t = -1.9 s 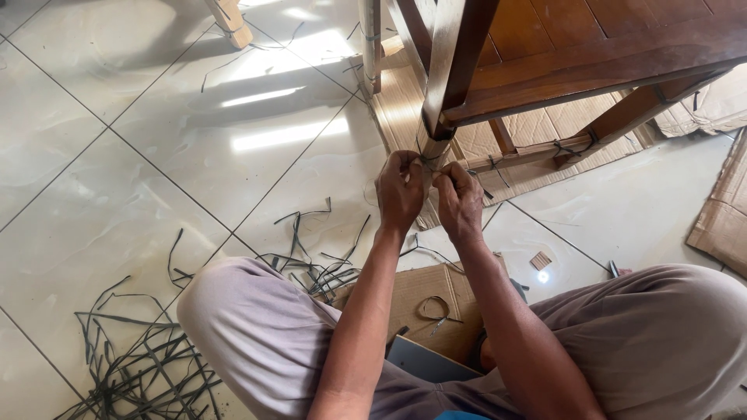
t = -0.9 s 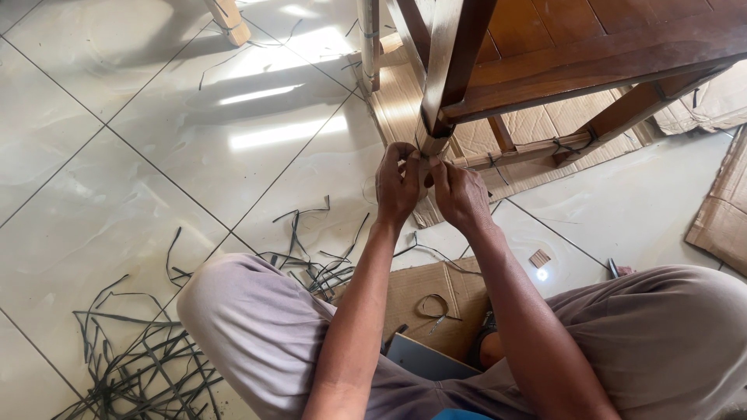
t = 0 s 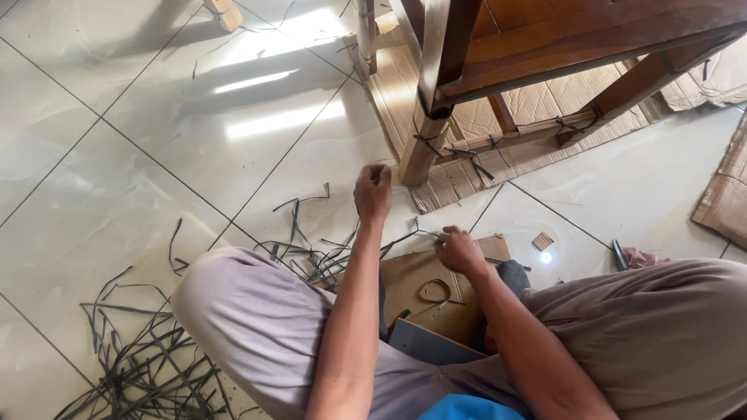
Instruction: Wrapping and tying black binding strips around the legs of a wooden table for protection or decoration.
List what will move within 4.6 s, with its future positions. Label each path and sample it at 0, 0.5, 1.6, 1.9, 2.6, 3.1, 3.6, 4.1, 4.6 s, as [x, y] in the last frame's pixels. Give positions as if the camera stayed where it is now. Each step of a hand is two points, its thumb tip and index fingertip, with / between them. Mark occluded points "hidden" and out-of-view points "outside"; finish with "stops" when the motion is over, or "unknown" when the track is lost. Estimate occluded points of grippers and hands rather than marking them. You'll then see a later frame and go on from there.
thin black binding strip: [425, 232] [432, 209] [386, 298] [382, 287] [377, 274] [376, 275] [370, 295] stops
black binding strip: [294, 219] [294, 219] [294, 219] [294, 219] [294, 219] [271, 212] [344, 219] [390, 236] [393, 225]
left hand: [388, 169]/[387, 169] [410, 216]/[415, 207] [324, 282]/[320, 282] [319, 293]/[309, 293] [281, 271]/[274, 264] [269, 228]/[268, 227] [358, 240]/[356, 240] [392, 280]/[395, 276] [340, 267]/[342, 261]
right hand: [438, 247]/[436, 246] [450, 217]/[447, 208] [413, 330]/[416, 327] [388, 295]/[387, 298] [381, 261]/[382, 261] [382, 260]/[383, 260] [364, 227]/[363, 234] [378, 219]/[377, 219] [394, 201]/[397, 201]

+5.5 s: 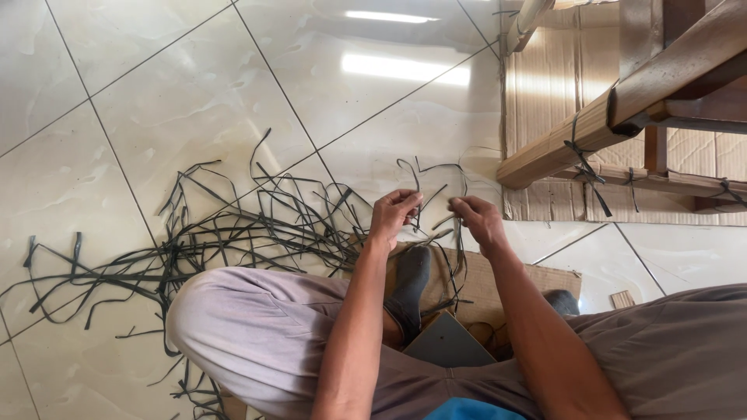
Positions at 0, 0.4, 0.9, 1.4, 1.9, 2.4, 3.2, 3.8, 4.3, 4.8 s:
black binding strip: [417, 192] [412, 178] [444, 185] [516, 187] [538, 248] [561, 207] [544, 166] [543, 169] [537, 167] [525, 162]
left hand: [422, 196]/[420, 195] [419, 180]/[416, 179] [431, 166]/[427, 167] [529, 183]/[524, 184] [568, 170]/[552, 119] [569, 159]/[553, 127] [562, 154]/[553, 133] [538, 129]/[550, 104] [537, 134]/[550, 131] [528, 147]/[524, 147]
right hand: [451, 200]/[450, 201] [439, 196]/[432, 206] [470, 213]/[469, 213] [531, 199]/[524, 203] [606, 216]/[602, 224] [591, 189]/[583, 195] [558, 162]/[560, 150] [538, 152]/[553, 172] [538, 153]/[551, 172] [542, 160]/[544, 167]

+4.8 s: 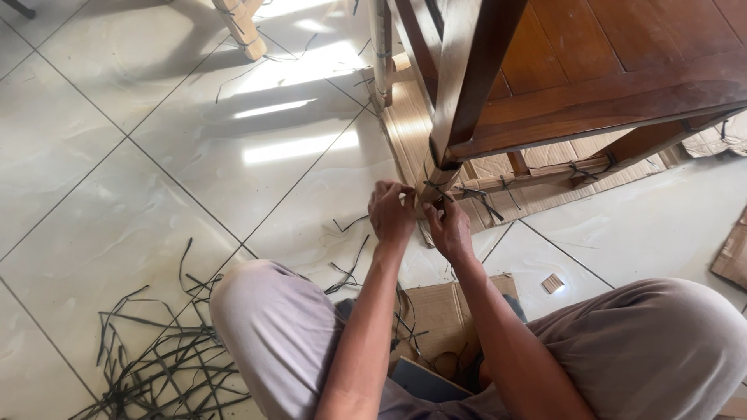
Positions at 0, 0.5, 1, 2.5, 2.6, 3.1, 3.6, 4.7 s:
black binding strip: [423, 203] [426, 227] [424, 244] [424, 232] [422, 232] [424, 222] [426, 216] [427, 215]
left hand: [413, 194]/[411, 195] [424, 222]/[424, 222] [429, 232]/[427, 229] [424, 220]/[421, 223] [423, 218]/[422, 221] [424, 214]/[425, 215] [423, 219]/[423, 219] [425, 218]/[429, 204]
right hand: [423, 205]/[431, 208] [433, 229]/[429, 228] [416, 261]/[413, 262] [429, 246]/[432, 246] [427, 249]/[429, 247] [425, 227]/[431, 221] [426, 214]/[426, 215] [431, 214]/[433, 216]

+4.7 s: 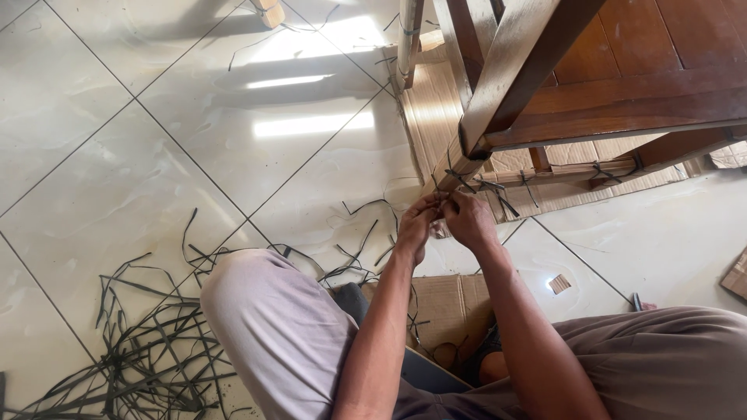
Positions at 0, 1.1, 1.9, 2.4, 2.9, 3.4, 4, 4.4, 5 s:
black binding strip: [441, 204] [437, 191] [442, 206] [443, 206] [442, 202] [439, 196] [439, 191] stops
left hand: [438, 207]/[444, 193] [426, 177]/[425, 182] [437, 202]/[435, 200] [441, 206]/[439, 204] [441, 209]/[441, 204] [434, 206]/[437, 200] [436, 185]/[435, 191] stops
right hand: [445, 204]/[447, 206] [449, 206]/[446, 199] [448, 214]/[445, 213] [448, 209]/[448, 209] [444, 196]/[447, 196] [439, 196]/[437, 194] [441, 195]/[439, 193] [438, 198]/[437, 197] [441, 194]/[442, 194]

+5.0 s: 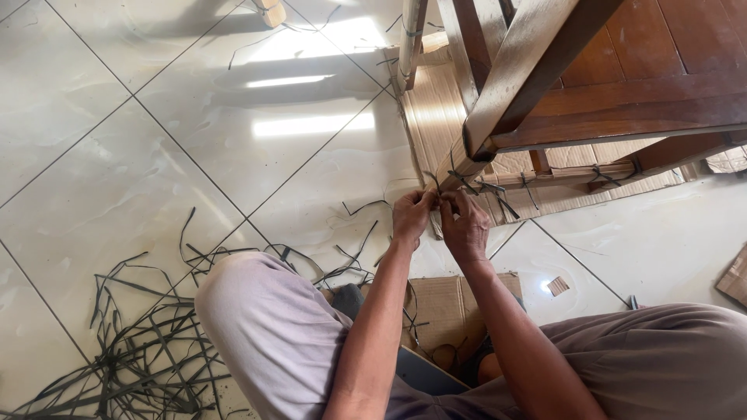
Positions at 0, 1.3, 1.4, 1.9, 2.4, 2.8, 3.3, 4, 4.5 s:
left hand: [435, 190]/[438, 196] [438, 197]/[436, 193] [437, 197]/[434, 193] [428, 195]/[433, 197] [418, 177]/[424, 180] [427, 175]/[420, 173] [430, 175]/[420, 174] [426, 180]/[420, 181] [444, 214]/[441, 210]
right hand: [441, 198]/[442, 199] [438, 202]/[436, 201] [438, 203]/[437, 201] [437, 202]/[438, 200] [454, 204]/[454, 200] [453, 211]/[453, 209] [452, 216]/[447, 210] [439, 227]/[436, 227] [443, 227]/[441, 231]

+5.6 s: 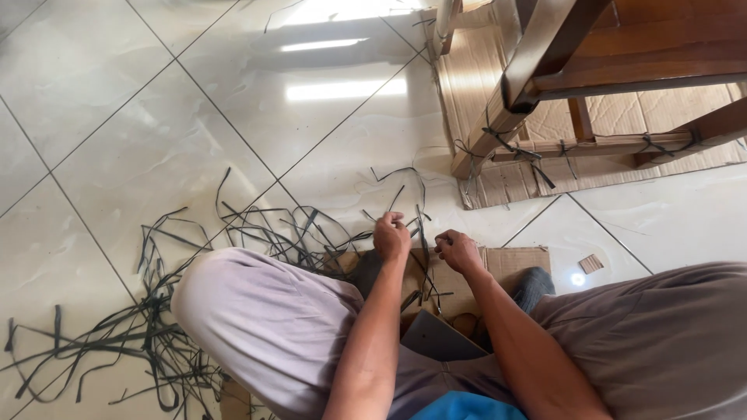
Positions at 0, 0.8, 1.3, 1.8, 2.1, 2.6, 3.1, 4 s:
bent black binding strip: [371, 219] [362, 202] [326, 201] [300, 224] [289, 215] stops
black binding strip: [396, 198] [396, 198] [396, 198] [396, 198] [396, 198] [372, 214] [387, 197] [385, 228]
left hand: [396, 223]/[403, 217] [355, 211]/[354, 211] [335, 202]/[332, 204] [324, 229]/[316, 225] [366, 238]/[365, 232] [366, 239]/[363, 239] [391, 212]/[387, 213] [359, 204]/[372, 205]
right hand: [438, 243]/[436, 242] [418, 230]/[415, 230] [409, 230]/[406, 229] [394, 237]/[392, 236] [390, 242]/[388, 241] [403, 243]/[401, 241] [388, 198]/[391, 197] [417, 225]/[424, 222]

